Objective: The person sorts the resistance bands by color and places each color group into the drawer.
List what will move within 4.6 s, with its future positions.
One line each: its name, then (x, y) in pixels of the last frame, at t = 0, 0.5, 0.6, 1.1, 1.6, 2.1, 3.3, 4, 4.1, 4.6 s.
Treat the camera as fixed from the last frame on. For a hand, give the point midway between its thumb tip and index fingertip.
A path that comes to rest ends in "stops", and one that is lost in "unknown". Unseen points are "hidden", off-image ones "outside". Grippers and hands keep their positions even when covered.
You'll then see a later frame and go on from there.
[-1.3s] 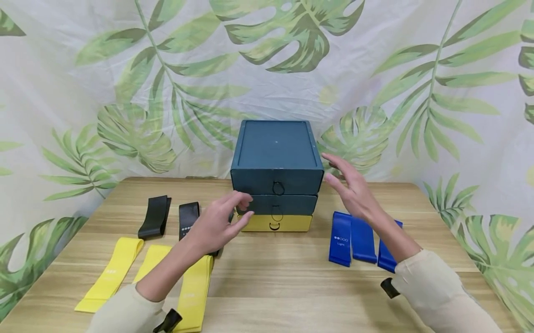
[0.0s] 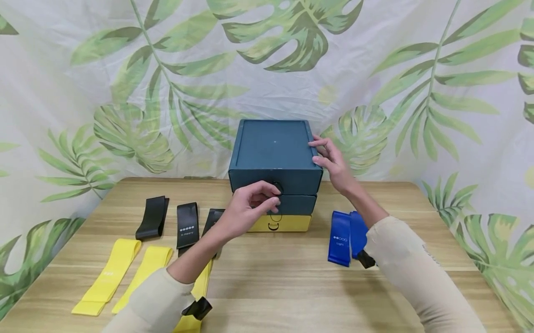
teal plastic drawer with loop handle: (276, 181) (276, 181) (277, 181) (277, 182) (276, 185) (277, 188) (278, 195) (278, 202) (278, 203) (278, 206)
left hand: (269, 198) (271, 197) (271, 197) (270, 199) (270, 204) (269, 207) (269, 216) (270, 228) (270, 230) (269, 236)

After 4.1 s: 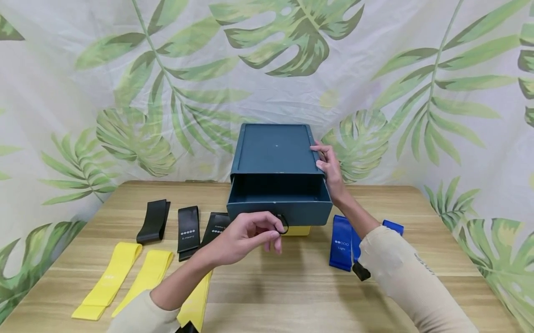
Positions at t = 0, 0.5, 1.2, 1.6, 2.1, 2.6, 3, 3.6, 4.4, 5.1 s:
black resistance band: (215, 230) (215, 230) (215, 230) (215, 230) (215, 230) (215, 230) (215, 230) (219, 241) (215, 236) (217, 214)
left hand: (271, 234) (270, 240) (270, 246) (261, 244) (209, 219) (207, 203) (214, 207) (213, 213) (209, 204) (205, 188)

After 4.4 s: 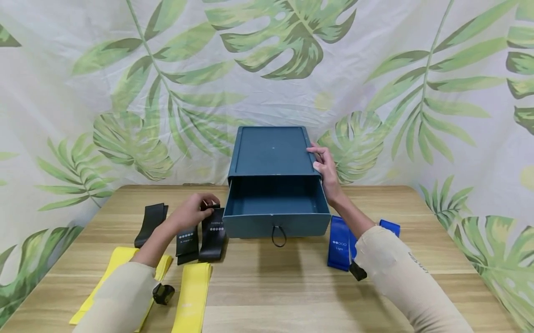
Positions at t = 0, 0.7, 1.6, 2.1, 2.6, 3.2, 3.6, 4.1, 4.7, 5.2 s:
black resistance band: (213, 233) (214, 210) (217, 195) (218, 191) (214, 178) (236, 162) (283, 170) (314, 183) (287, 199) (283, 202)
left hand: (207, 206) (202, 191) (198, 184) (197, 179) (187, 163) (199, 140) (256, 150) (296, 166) (261, 188) (252, 194)

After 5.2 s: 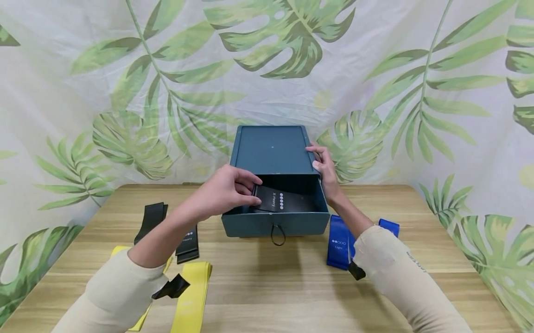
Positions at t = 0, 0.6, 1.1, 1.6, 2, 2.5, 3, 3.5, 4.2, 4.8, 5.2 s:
black resistance band: (189, 242) (189, 242) (189, 242) (189, 242) (189, 242) (189, 242) (189, 242) (187, 237) (186, 240) (193, 221) (200, 221)
left hand: (251, 194) (251, 196) (249, 193) (248, 193) (249, 194) (213, 177) (183, 204) (179, 210) (181, 209) (185, 194) (189, 190)

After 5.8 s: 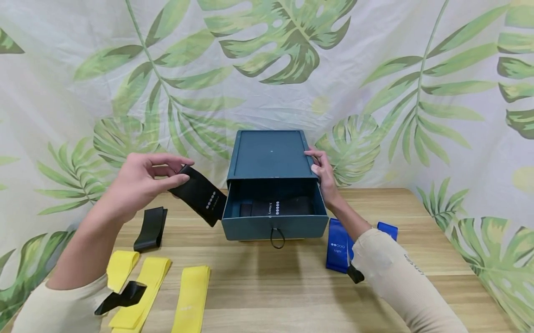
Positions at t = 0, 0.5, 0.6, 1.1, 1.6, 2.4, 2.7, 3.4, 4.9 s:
black resistance band: (201, 195) (206, 174) (212, 171) (256, 161) (294, 172) (284, 196) (278, 201) (276, 203) (270, 206)
left hand: (183, 172) (181, 149) (184, 144) (231, 136) (276, 148) (263, 177) (254, 183) (247, 189) (164, 197)

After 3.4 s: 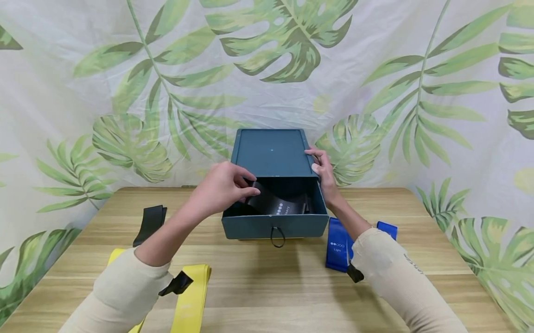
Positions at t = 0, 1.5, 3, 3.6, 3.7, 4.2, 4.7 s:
black resistance band: (150, 225) (150, 225) (152, 231) (152, 229) (153, 227) (157, 218) (161, 220)
left hand: (248, 188) (163, 196) (146, 210) (145, 210) (147, 208) (151, 194) (158, 193)

